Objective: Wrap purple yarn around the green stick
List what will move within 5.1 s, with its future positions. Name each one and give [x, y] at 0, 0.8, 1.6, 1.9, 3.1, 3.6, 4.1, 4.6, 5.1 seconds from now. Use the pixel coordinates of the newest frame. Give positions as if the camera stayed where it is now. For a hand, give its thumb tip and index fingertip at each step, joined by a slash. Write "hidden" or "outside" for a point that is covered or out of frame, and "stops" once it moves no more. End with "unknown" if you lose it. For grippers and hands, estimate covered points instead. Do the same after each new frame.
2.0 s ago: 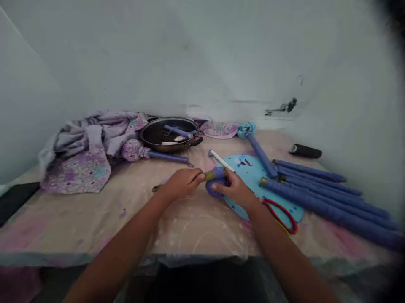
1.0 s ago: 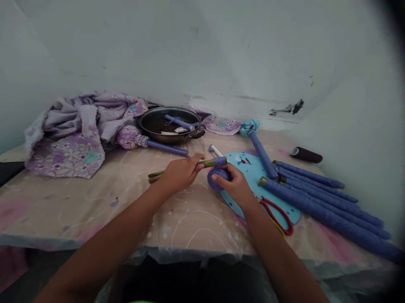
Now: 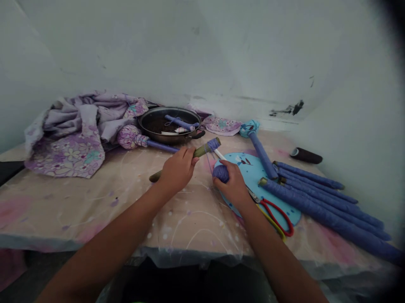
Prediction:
green bamboo stick bundle: [187, 159] [192, 158] [185, 162] [186, 163] [181, 180] [184, 184] [178, 186] [181, 190] [180, 187]
purple yarn ball: [221, 174] [219, 183] stops
left hand: [197, 158]/[195, 149] [198, 160]/[198, 150] [197, 157]/[198, 152] [203, 169]/[198, 156] [197, 159]/[196, 161] [200, 160]/[202, 167] [200, 165]/[205, 172] [199, 163]/[197, 171] [196, 163]/[204, 166]
right hand: [217, 178]/[219, 161] [230, 164]/[225, 166] [233, 165]/[226, 167] [227, 166]/[221, 169] [223, 167]/[216, 170] [218, 170]/[215, 172] [218, 171]/[215, 172] [212, 177]/[211, 172] [225, 171]/[222, 171]

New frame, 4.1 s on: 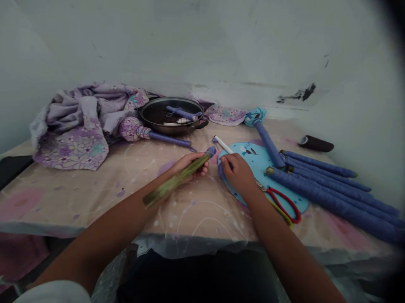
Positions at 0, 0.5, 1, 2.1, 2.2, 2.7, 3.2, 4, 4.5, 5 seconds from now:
green bamboo stick bundle: [182, 176] [186, 180] [184, 178] [180, 178] [180, 178] [183, 179] [182, 182] [184, 184] [185, 185] [182, 182]
left hand: [204, 155]/[209, 162] [203, 153]/[201, 161] [200, 153]/[208, 156] [195, 148]/[199, 157] [196, 148]/[200, 156] [198, 154]/[202, 155] [203, 158]/[203, 156] [204, 157]/[209, 155] [208, 161]/[216, 161] [201, 154]/[210, 158]
right hand: [223, 160]/[219, 162] [217, 167]/[216, 162] [230, 160]/[227, 161] [216, 168]/[215, 170] [218, 166]/[217, 168] [224, 163]/[222, 167] [225, 163]/[223, 167] [224, 163]/[222, 167] [223, 163]/[220, 166] [217, 169]/[215, 172]

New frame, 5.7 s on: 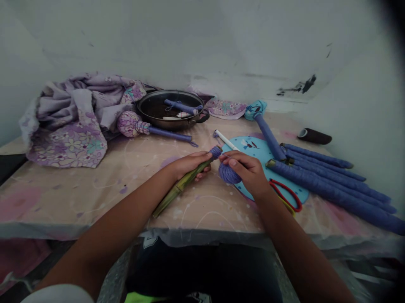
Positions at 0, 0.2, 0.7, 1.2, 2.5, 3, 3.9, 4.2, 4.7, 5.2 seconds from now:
green bamboo stick bundle: [188, 179] [188, 175] [189, 180] [195, 181] [194, 177] [192, 182] [196, 185] [190, 180] [185, 177] [192, 177]
left hand: [213, 155]/[215, 161] [208, 148]/[212, 157] [212, 150]/[218, 163] [213, 158]/[221, 162] [212, 153]/[217, 159] [218, 165]/[217, 158] [213, 159]/[220, 157] [211, 158]/[219, 156] [208, 146]/[212, 157] [210, 149]/[218, 156]
right hand: [231, 161]/[224, 165] [221, 167]/[216, 171] [221, 163]/[219, 167] [225, 161]/[224, 167] [222, 163]/[220, 166] [222, 162]/[221, 166] [223, 164]/[221, 163] [222, 165]/[220, 159] [220, 166]/[218, 155] [217, 172]/[216, 160]

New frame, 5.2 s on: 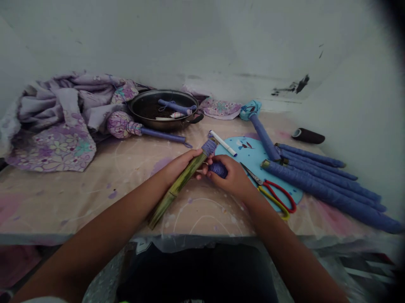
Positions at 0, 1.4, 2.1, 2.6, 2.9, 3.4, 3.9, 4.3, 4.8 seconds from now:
left hand: [202, 151]/[211, 158] [208, 161]/[202, 153] [204, 154]/[208, 152] [202, 154]/[206, 158] [204, 150]/[205, 157] [200, 154]/[208, 161] [207, 156]/[204, 160] [201, 156]/[204, 160] [205, 158]/[202, 161]
right hand: [210, 174]/[210, 162] [206, 171]/[208, 156] [205, 176]/[209, 155] [205, 174]/[211, 154] [207, 173]/[212, 154] [208, 172]/[213, 153] [207, 173]/[213, 152] [207, 174]/[217, 148] [208, 173]/[216, 148]

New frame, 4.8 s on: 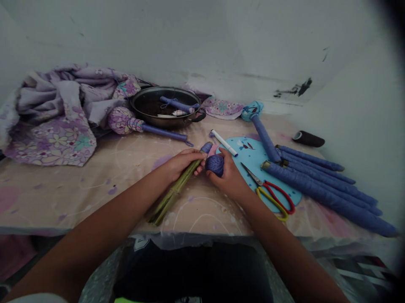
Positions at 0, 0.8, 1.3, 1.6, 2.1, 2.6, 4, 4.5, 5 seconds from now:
green bamboo stick bundle: [183, 181] [180, 181] [182, 180] [185, 177] [186, 182] [185, 178] [185, 178] [187, 176] [188, 172]
purple yarn ball: [215, 165] [216, 164] [226, 161] [221, 163] [220, 164] [221, 163] [216, 165] [215, 167] [215, 168]
left hand: [207, 157]/[204, 160] [209, 162]/[204, 156] [211, 163]/[207, 158] [209, 157]/[209, 151] [212, 162]/[205, 154] [204, 152]/[208, 153] [209, 152]/[205, 155] [204, 151]/[207, 152] [200, 149]/[202, 143]
right hand: [209, 172]/[218, 148] [211, 170]/[215, 150] [226, 160]/[226, 148] [219, 164]/[220, 152] [214, 165]/[216, 152] [214, 163]/[219, 152] [209, 169]/[211, 153] [206, 171]/[214, 152] [207, 175]/[212, 154]

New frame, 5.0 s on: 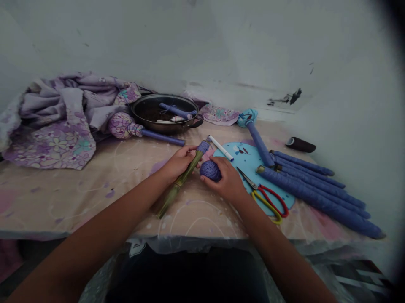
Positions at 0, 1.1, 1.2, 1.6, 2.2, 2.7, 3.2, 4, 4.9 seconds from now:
green bamboo stick bundle: [185, 176] [183, 173] [184, 174] [185, 174] [181, 172] [174, 168] [176, 166] [182, 171] [183, 173]
left hand: [198, 154]/[200, 148] [204, 162]/[201, 155] [204, 161]/[202, 154] [202, 156]/[204, 151] [203, 152]/[200, 152] [195, 147]/[193, 148] [195, 148]/[196, 147] [202, 156]/[199, 147] [200, 157]/[204, 152]
right hand: [204, 179]/[209, 159] [204, 179]/[209, 159] [205, 178]/[209, 158] [206, 177]/[211, 157] [208, 174]/[206, 164] [208, 175]/[202, 175] [229, 160]/[215, 166] [217, 165]/[205, 169] [217, 166]/[207, 172]

